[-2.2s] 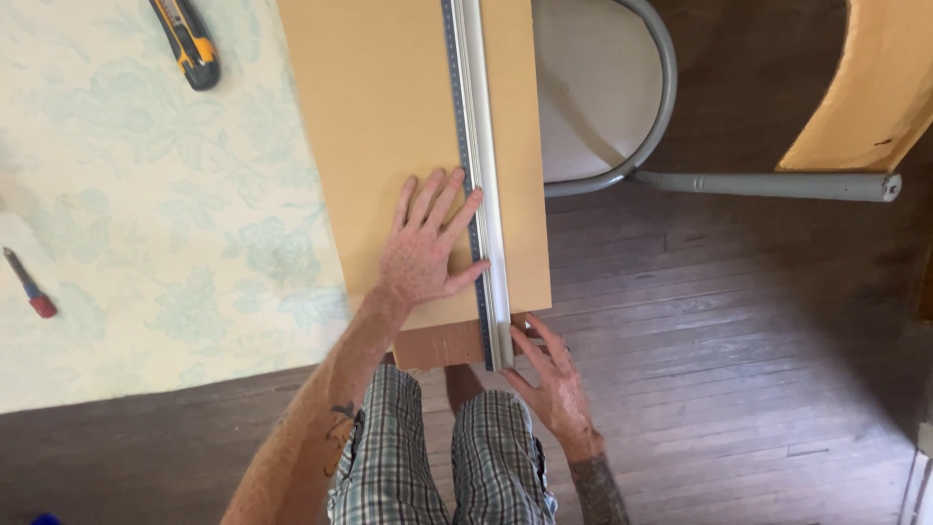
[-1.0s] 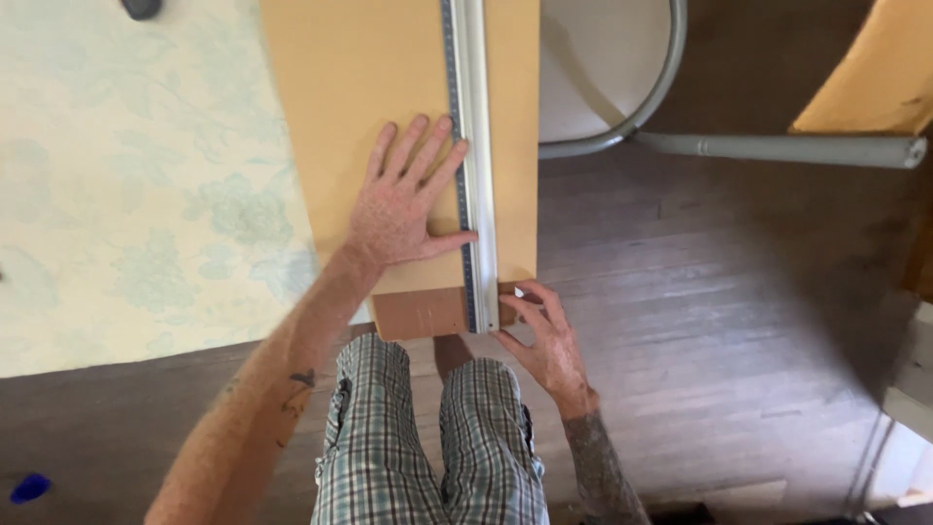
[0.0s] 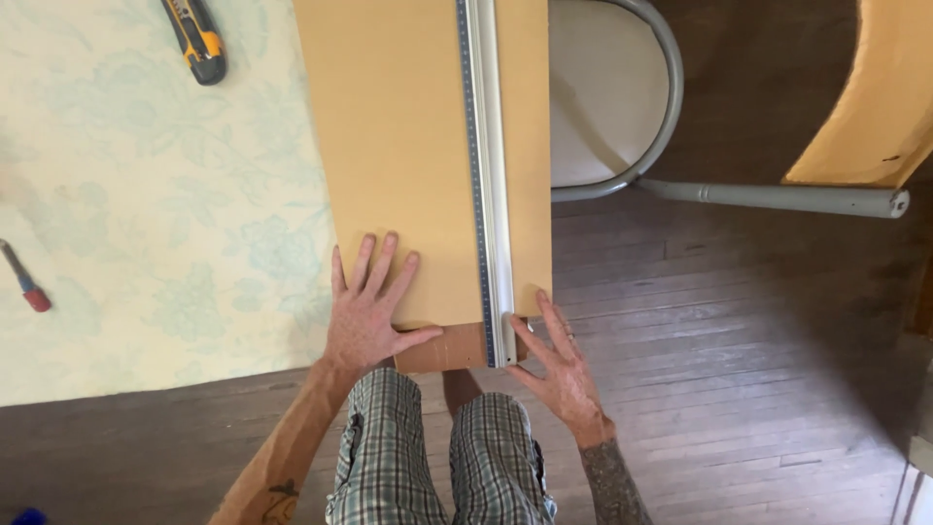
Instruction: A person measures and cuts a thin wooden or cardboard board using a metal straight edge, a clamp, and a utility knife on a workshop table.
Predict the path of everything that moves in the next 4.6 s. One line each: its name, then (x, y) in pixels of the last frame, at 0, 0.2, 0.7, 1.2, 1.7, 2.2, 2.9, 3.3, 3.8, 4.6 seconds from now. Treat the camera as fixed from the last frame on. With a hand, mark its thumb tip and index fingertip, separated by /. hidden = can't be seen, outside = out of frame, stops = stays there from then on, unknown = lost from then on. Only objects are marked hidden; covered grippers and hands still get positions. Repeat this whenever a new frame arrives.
long metal straight edge: (488, 163) (491, 168) (495, 167) (490, 170) (489, 170) (491, 162) (488, 195) (488, 198) stops
thin tan board: (429, 149) (431, 152) (442, 152) (440, 147) (438, 144) (456, 171) stops
left hand: (445, 329)/(421, 254) (445, 329)/(424, 256) (450, 329)/(429, 252) (489, 302)/(490, 210) (494, 296)/(490, 206) (494, 296)/(492, 205) (499, 293)/(488, 200) (500, 292)/(490, 200) (503, 292)/(494, 202) (504, 292)/(508, 209)
right hand: (504, 365)/(507, 319) (502, 365)/(510, 317) (504, 365)/(516, 312) (507, 364)/(515, 313) (501, 365)/(514, 312) (501, 365)/(514, 310) (505, 363)/(513, 312) (505, 360)/(514, 309) (507, 359)/(515, 310) (510, 360)/(522, 307)

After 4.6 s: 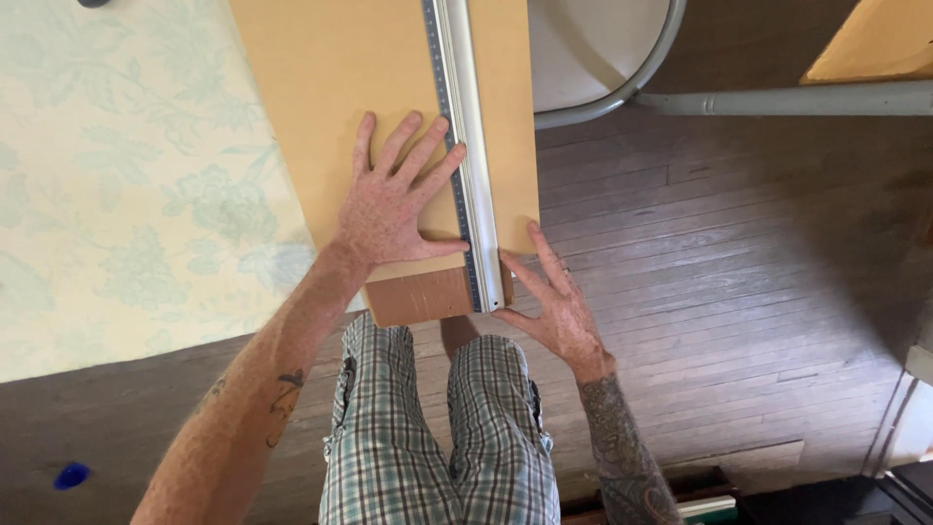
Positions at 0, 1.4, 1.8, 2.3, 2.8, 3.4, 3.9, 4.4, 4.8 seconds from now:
orange spring clamp: hidden hidden hidden outside (483, 414) (473, 522) (533, 419) (477, 494) (499, 360)
long metal straight edge: (462, 139) (467, 187) stops
left hand: (477, 242)/(472, 148) (468, 267)/(468, 158) (487, 257)/(482, 149) (473, 257)/(469, 178) (470, 260)/(466, 153) stops
right hand: (490, 311)/(498, 256) (483, 241)/(489, 214) outside outside (485, 429)/(463, 387) (461, 514)/(473, 506) (518, 451)/(510, 435) (483, 513)/(491, 470) (490, 390)/(495, 389)

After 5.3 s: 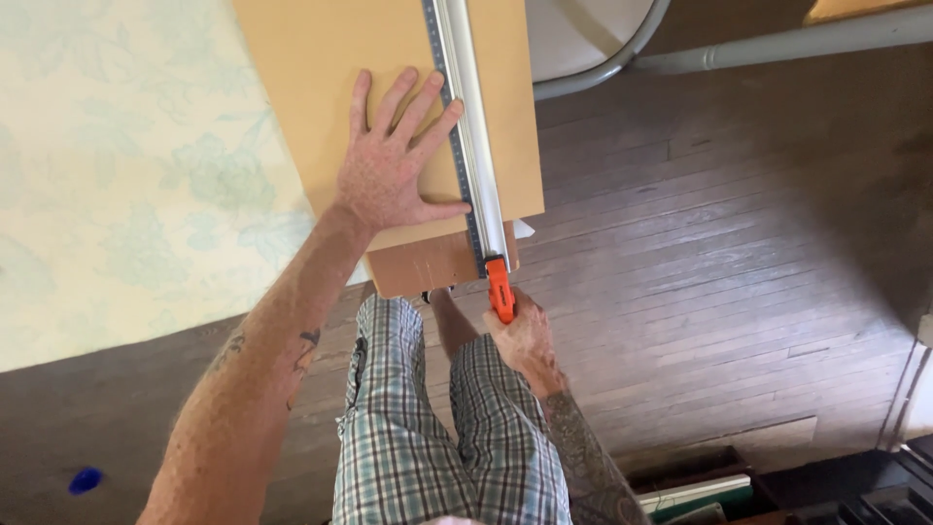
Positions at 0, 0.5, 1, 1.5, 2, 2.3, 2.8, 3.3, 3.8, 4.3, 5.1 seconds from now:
long metal straight edge: (465, 120) (465, 120) (465, 120) (465, 120) (465, 120) (465, 120) outside outside outside outside outside
left hand: (477, 210)/(463, 95) (478, 208)/(463, 96) (472, 204)/(467, 99) (483, 202)/(478, 95) outside outside outside outside outside outside outside
right hand: (489, 309)/(496, 309) (487, 312)/(493, 310) (516, 223)/(522, 195) outside outside outside outside outside outside outside outside

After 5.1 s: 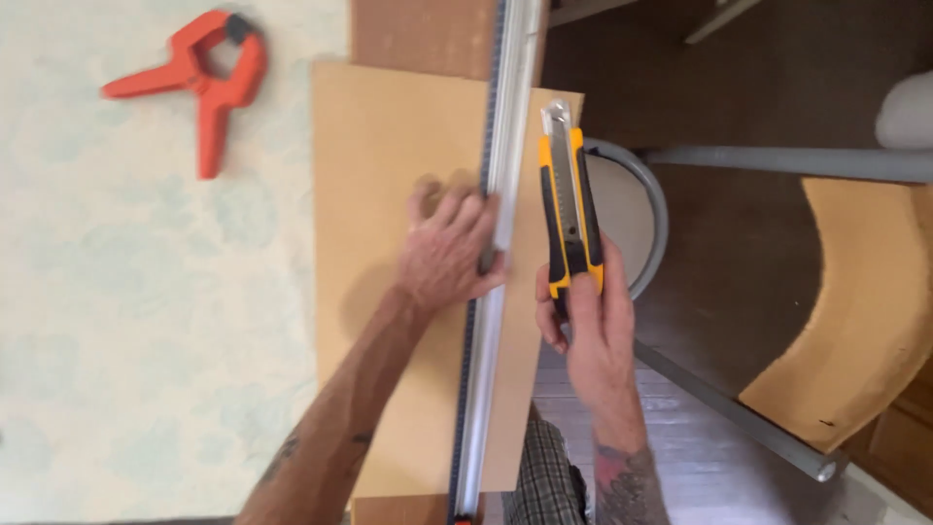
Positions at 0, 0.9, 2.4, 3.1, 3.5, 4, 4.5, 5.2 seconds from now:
yellow and black utility knife: (569, 207) (561, 224) (526, 197) (522, 191) (518, 202) (515, 200) (558, 293) (492, 377)
left hand: (497, 254)/(497, 195) (498, 256)/(498, 184) (493, 242)/(499, 177) (499, 241)/(502, 177) (493, 239)/(500, 176) (500, 238)/(496, 183) (501, 241)/(496, 182) (484, 233)/(492, 167)
right hand: (568, 276)/(565, 231) (551, 263)/(561, 216) (518, 226)/(547, 188) (510, 225)/(543, 185) (508, 228)/(538, 188) (502, 229)/(534, 188) (540, 321)/(566, 276) (491, 405)/(507, 364)

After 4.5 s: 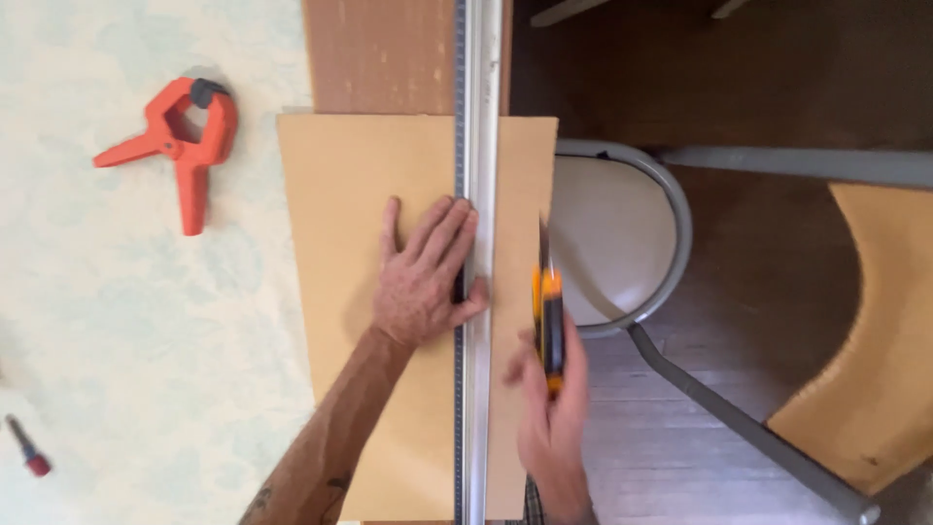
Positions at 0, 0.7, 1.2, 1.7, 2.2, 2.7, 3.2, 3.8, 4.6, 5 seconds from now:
orange spring clamp: (181, 143) (181, 143) (181, 143) (181, 143) (181, 143) (181, 143) (181, 143) (181, 143) (280, 44) (310, 61)
yellow and black utility knife: (550, 318) (492, 408) outside outside outside (499, 468) (349, 278) (328, 212) stops
left hand: (484, 269)/(474, 209) (469, 259)/(467, 195) (477, 246)/(447, 222) unknown
right hand: (528, 351)/(556, 301) (487, 434)/(505, 388) outside/(522, 519) outside outside (510, 499)/(508, 454) (354, 299)/(375, 230) (202, 177)/(123, 149) (349, 109)/outside (397, 71)/outside

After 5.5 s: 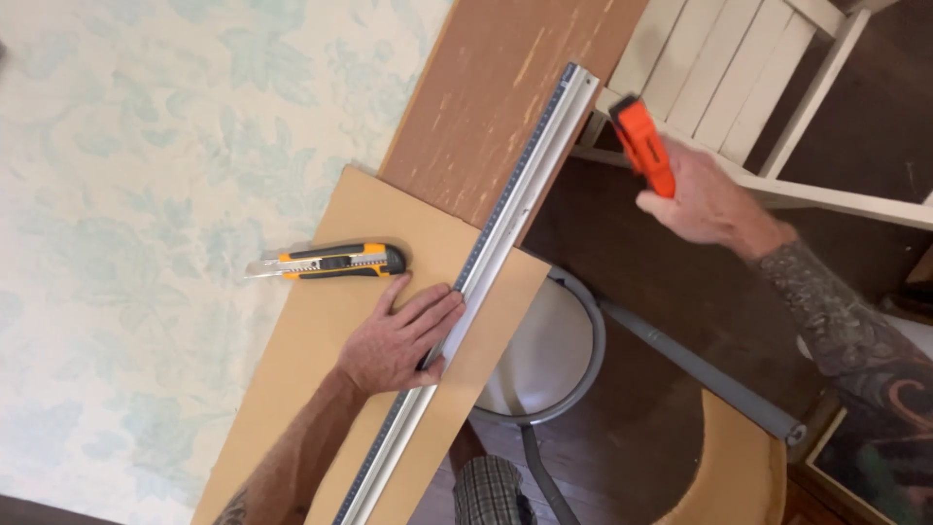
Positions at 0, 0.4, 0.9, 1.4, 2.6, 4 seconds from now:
orange spring clamp: (641, 146) (591, 206) (563, 188) (560, 185) hidden hidden
left hand: (443, 362)/(465, 312) (444, 362)/(466, 312) (442, 361)/(464, 312) (443, 360)/(465, 311) (429, 366)/(463, 297) (391, 405)/(447, 321)
right hand: (632, 214)/(633, 172) (612, 243)/(624, 228) (578, 228)/(588, 220) (578, 226)/(580, 218) (387, 430)/(421, 388) (390, 441)/(423, 412)

